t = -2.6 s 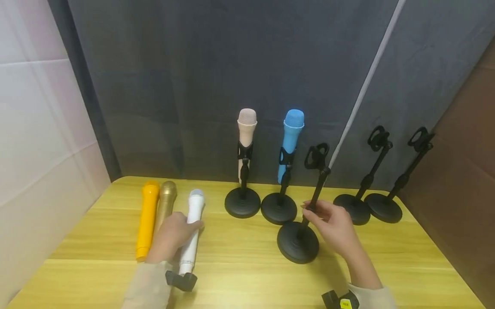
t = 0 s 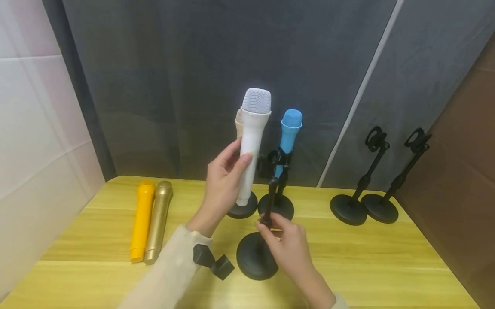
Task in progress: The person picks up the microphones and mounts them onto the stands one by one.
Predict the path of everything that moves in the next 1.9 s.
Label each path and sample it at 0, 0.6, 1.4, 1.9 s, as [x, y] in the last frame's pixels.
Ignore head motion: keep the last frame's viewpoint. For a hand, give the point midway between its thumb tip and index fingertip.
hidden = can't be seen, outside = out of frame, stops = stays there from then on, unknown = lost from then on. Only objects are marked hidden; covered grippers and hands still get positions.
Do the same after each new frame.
white microphone: [251, 146] [259, 134] [264, 139] [265, 140]
left hand: [239, 146] [249, 134] [265, 150] [265, 149]

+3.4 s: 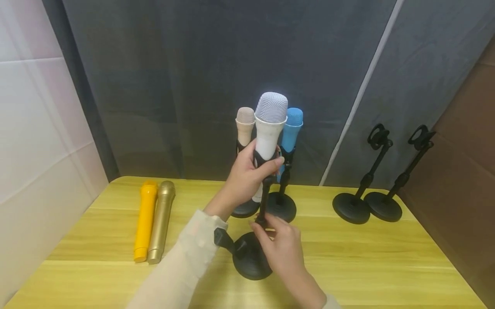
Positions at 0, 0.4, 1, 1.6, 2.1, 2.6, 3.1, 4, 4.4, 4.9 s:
left hand: [269, 155] [267, 156] [251, 164] [234, 196] [251, 216] [256, 222] stops
right hand: [242, 220] [242, 220] [241, 231] [241, 240] [238, 249] [239, 250] [238, 247] [238, 252] stops

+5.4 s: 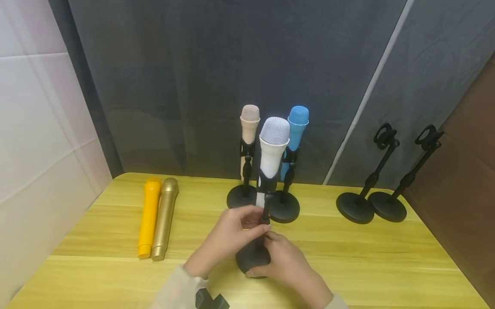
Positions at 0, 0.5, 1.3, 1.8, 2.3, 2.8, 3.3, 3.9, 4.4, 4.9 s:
white microphone: [269, 165] [269, 165] [275, 181] stops

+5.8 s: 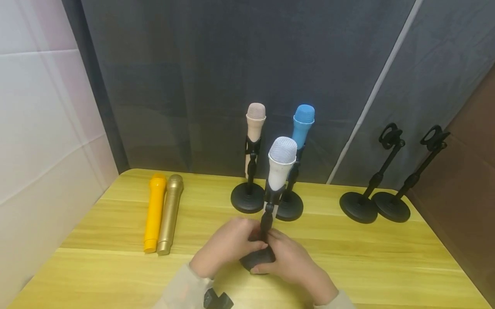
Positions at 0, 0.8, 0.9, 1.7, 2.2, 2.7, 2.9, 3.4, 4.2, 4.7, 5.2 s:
white microphone: [278, 178] [283, 176] [284, 177] [311, 182] [329, 180] [338, 175] [340, 174] [348, 165] [347, 155] [347, 151] [345, 147]
black microphone stand: [266, 224] [273, 223] [273, 224] [300, 228] [315, 224] [324, 219] [326, 218] [332, 208] [333, 196] [333, 191] [333, 184]
left hand: [253, 241] [251, 254] [251, 255] [272, 247] [292, 251] [300, 248] [303, 247] [308, 234] [311, 225] [310, 218] [309, 211]
right hand: [243, 248] [252, 254] [253, 255] [277, 253] [291, 249] [301, 244] [304, 242] [311, 233] [314, 220] [313, 216] [313, 208]

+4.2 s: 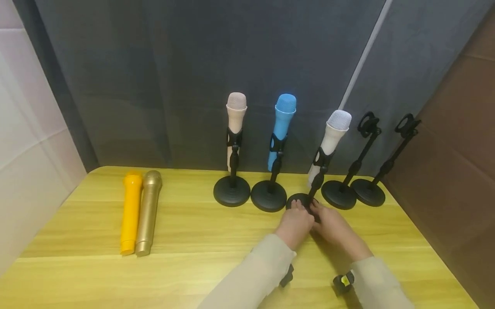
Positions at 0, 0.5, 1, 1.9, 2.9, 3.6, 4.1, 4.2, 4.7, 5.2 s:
black microphone stand: [315, 186] [315, 181] [315, 175] stops
left hand: [295, 216] [293, 208] [293, 202] [286, 220] [203, 207] [146, 207] [140, 207] stops
right hand: [298, 211] [297, 206] [297, 199] [305, 193] [357, 180] [354, 175] [350, 166] [350, 163] [341, 159] [340, 166]

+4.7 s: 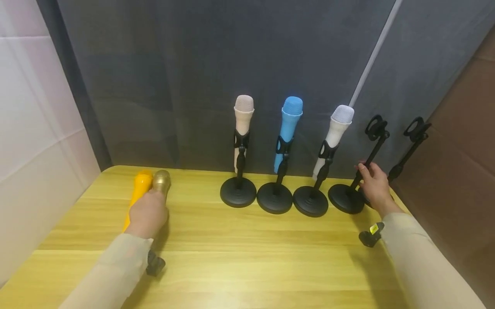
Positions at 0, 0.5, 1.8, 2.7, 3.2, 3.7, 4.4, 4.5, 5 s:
black microphone stand: [362, 171] [363, 174] [366, 197] [350, 216] [345, 215] [335, 218] [310, 219] [306, 220] [286, 221]
right hand: [349, 162] [347, 169] [347, 194] [326, 214] [323, 212] [314, 220] [290, 223] [286, 223] [266, 225]

